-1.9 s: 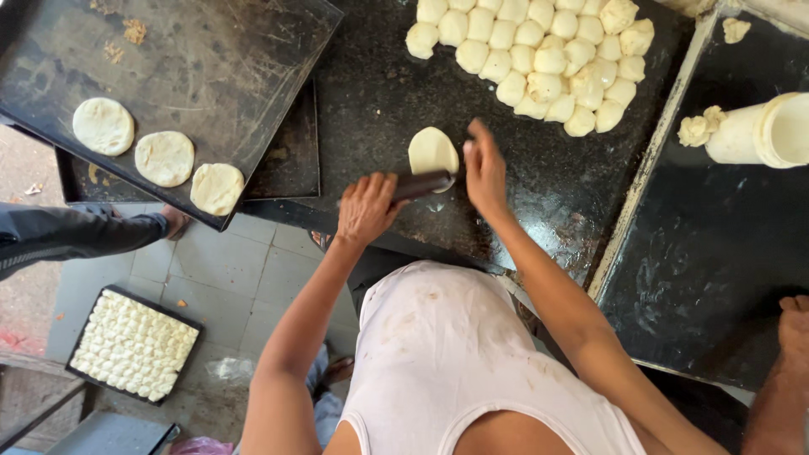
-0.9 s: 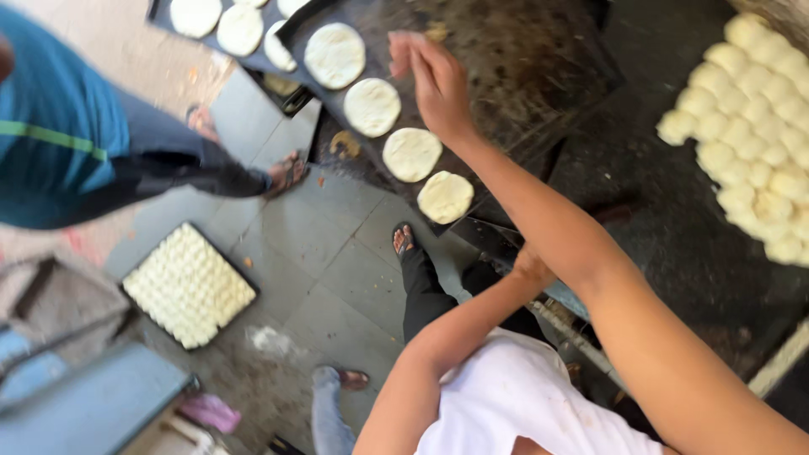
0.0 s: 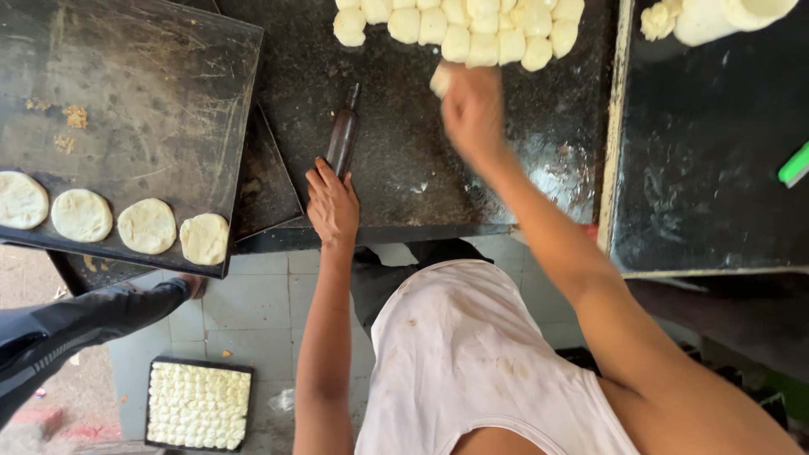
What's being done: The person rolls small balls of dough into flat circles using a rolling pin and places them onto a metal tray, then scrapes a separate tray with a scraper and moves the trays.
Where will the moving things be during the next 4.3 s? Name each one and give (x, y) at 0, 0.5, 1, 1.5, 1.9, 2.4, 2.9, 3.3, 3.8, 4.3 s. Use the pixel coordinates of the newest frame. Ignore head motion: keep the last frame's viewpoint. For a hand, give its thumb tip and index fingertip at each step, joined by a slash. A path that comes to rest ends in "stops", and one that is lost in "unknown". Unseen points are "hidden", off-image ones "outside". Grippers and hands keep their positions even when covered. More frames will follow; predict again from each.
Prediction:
dark wooden rolling pin: (340, 139) (347, 140) (360, 139) (394, 157) (367, 175) (376, 180) (384, 185) (370, 179) (361, 160) (369, 162)
pale dough piece: (444, 80) (405, 115) (418, 161) (409, 183) (413, 164) (223, 196) stops
pale dough piece: (350, 28) (350, 28) (350, 28) (350, 28) (350, 28) (350, 28) (350, 28) (350, 28) (428, 131) (426, 148)
left hand: (348, 175)/(317, 160) (355, 176)/(324, 163) (370, 166)/(338, 156) (392, 174)/(356, 157) (375, 201)/(351, 197) (374, 210)/(355, 200) (375, 213)/(366, 198) (369, 204)/(345, 197) (367, 185)/(339, 181) (376, 189)/(346, 181)
right hand: (451, 93)/(449, 84) (416, 133)/(395, 118) (407, 199)/(411, 170) (417, 113)/(414, 108) (414, 137)/(419, 125) (225, 202)/(235, 204) (251, 230)/(263, 225) (376, 95)/(377, 73) (429, 143)/(417, 123) (431, 168)/(409, 144)

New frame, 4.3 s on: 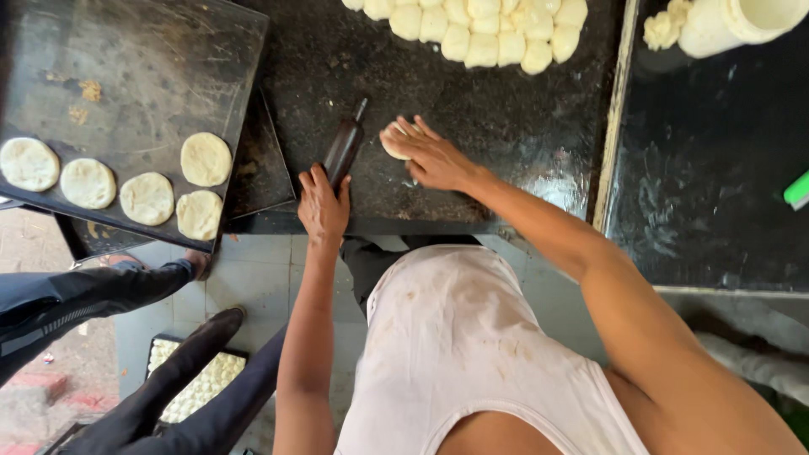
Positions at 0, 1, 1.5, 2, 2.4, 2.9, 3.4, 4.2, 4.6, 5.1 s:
dark wooden rolling pin: (343, 152) (400, 196) (329, 184) (371, 165) (339, 178) (350, 163) (342, 158) (345, 164) (350, 160) (374, 193)
pale dough piece: (397, 140) (396, 163) (379, 192) (147, 157) stops
pale dough piece: hidden hidden hidden hidden hidden (463, 70) (426, 114) (389, 167) (365, 175) (365, 175)
left hand: (348, 179)/(317, 168) (388, 208)/(371, 179) (334, 208)/(309, 192) (349, 206)/(348, 198) (338, 203)/(315, 187) (353, 186)/(322, 174) (348, 181)/(316, 171) (350, 187)/(321, 178) (352, 181)/(325, 169) (370, 208)/(346, 179)
right hand: (404, 162)/(382, 135) (426, 152)/(425, 133) (341, 186)/(342, 180) (117, 117)/(128, 128) (338, 122)/(338, 119) (472, 78)/(475, 68) (430, 126)/(422, 108) (385, 200)/(388, 151) (365, 142)/(364, 130) (398, 155)/(392, 140)

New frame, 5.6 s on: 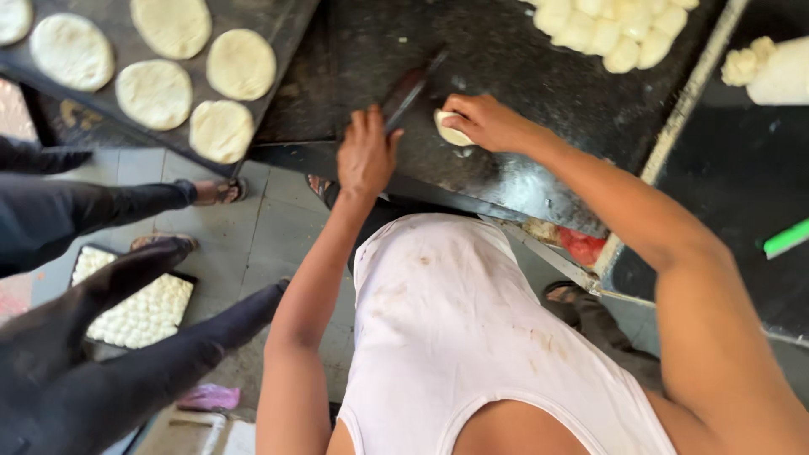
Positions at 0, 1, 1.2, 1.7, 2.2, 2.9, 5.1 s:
dark wooden rolling pin: (402, 99) (429, 133) (441, 132) (453, 118) (455, 102) (487, 113) (464, 126)
pale dough piece: (454, 128) (172, 24) stops
pale dough piece: hidden hidden hidden (641, 59) (530, 112) (361, 59) (361, 59)
left hand: (399, 131)/(371, 108) (420, 161)/(405, 130) (432, 156)/(414, 125) (452, 138)/(429, 110) (453, 131)/(429, 105) (471, 130)/(452, 100) (459, 152)/(438, 129)
right hand: (440, 124)/(443, 116) (478, 130)/(478, 127) (580, 164)/(582, 159) (638, 76)/(635, 63) (540, 130)/(544, 106) (534, 107)/(531, 94) (587, 133)/(583, 136)

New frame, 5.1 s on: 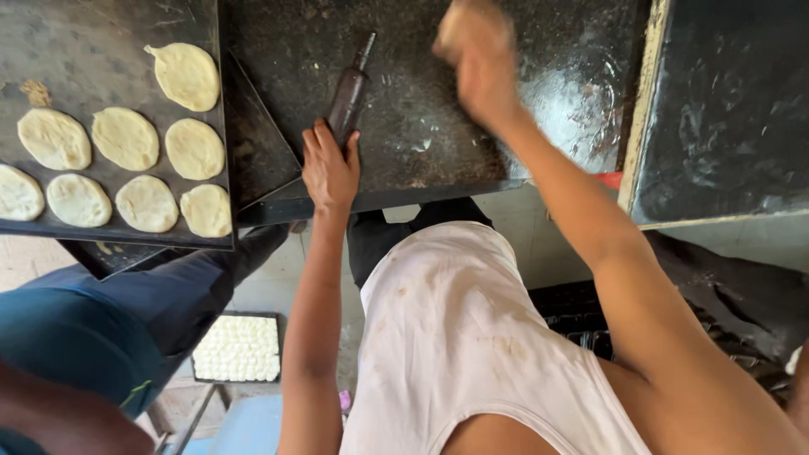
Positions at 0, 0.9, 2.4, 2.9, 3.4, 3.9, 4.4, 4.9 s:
dark wooden rolling pin: (346, 102) (358, 85) (376, 110) (357, 109) (364, 113) (408, 118) (417, 144) (391, 132)
pale dough piece: (450, 30) (405, 89) (118, 82) stops
pale dough piece: hidden hidden hidden hidden (455, 134) (459, 130) (459, 130) (290, 132)
left hand: (355, 132)/(321, 119) (367, 107)/(329, 91) (369, 157)/(354, 130) (362, 146)/(329, 122) (368, 147)/(334, 126) (403, 140)/(369, 121) (406, 156)/(388, 122) (348, 135)/(319, 107)
right hand: (460, 46)/(457, 51) (391, 117)/(387, 85) (184, 66)/(164, 56) unknown

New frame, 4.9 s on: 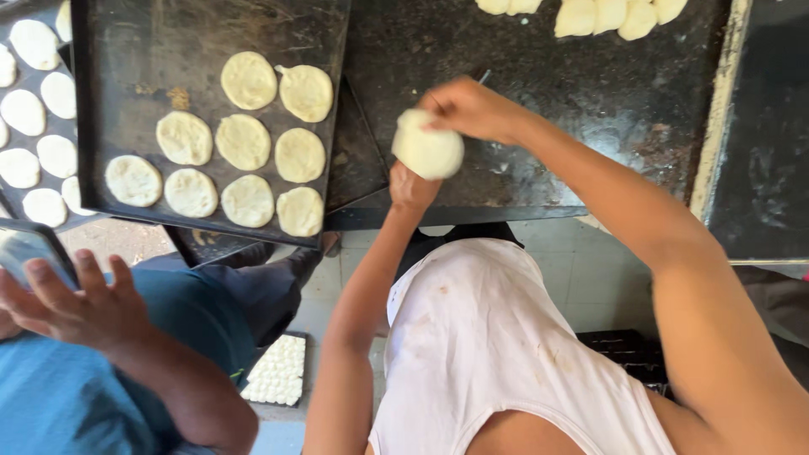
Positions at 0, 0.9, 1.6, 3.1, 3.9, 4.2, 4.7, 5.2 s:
dark wooden rolling pin: (485, 157) (444, 137) (454, 156) (450, 139) (446, 124) (443, 133) (500, 136) (459, 144)
pale dough piece: (427, 144) (324, 44) stops
pale dough piece: hidden hidden (496, 169) (258, 42) (262, 35) stops
pale dough piece: hidden hidden hidden hidden (567, 25) (512, 130) (511, 136) (508, 141)
left hand: (441, 158)/(420, 130) (441, 165)/(417, 145) (451, 176)/(428, 155) (444, 164)/(423, 145) (446, 147)/(420, 133) (445, 154)/(420, 139) (494, 149)/(463, 129) (469, 166)/(442, 151)

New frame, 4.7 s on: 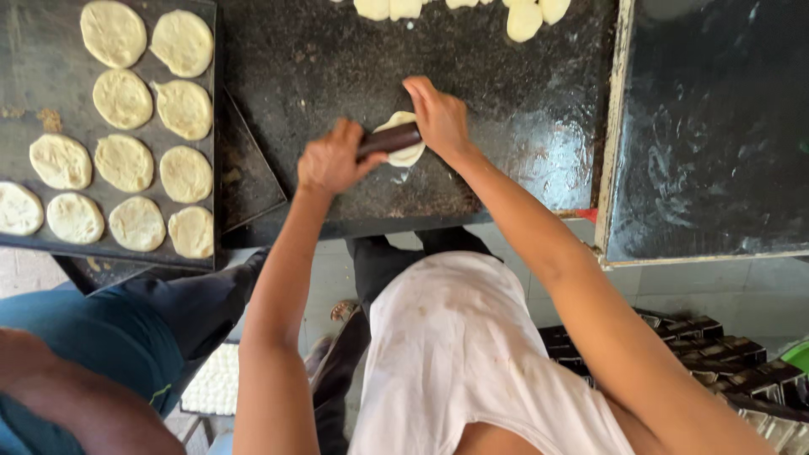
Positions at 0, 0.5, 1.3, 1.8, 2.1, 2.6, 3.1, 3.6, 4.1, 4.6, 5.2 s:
dark wooden rolling pin: (389, 139) (346, 149) (370, 150) (356, 149) (338, 140) (346, 145) (389, 169) (386, 188) (388, 169) (389, 152) (366, 157)
pale dough piece: (402, 139) (400, 143) (49, 91) (61, 110) stops
pale dough piece: (523, 21) (523, 21) (523, 21) (523, 11) (412, 117) (399, 146) (389, 148) (389, 148) (320, 167) hidden hidden
left hand: (385, 153)/(353, 133) (358, 171)/(329, 157) (364, 184)/(346, 161) (355, 171)/(327, 149) (348, 164)/(314, 153) (356, 171)/(322, 155) (383, 182)/(354, 159) (377, 200)/(351, 178) (363, 181)/(334, 167) (369, 197)/(363, 183) (366, 183)/(341, 169)
right hand: (407, 87)/(405, 78) (400, 128)/(405, 106) (67, 118)/(97, 127) (512, 19)/outside (436, 125)/(430, 102) (398, 169)/(387, 129) (406, 117)/(401, 108) (417, 141)/(419, 120) (301, 155)/(305, 155) unknown

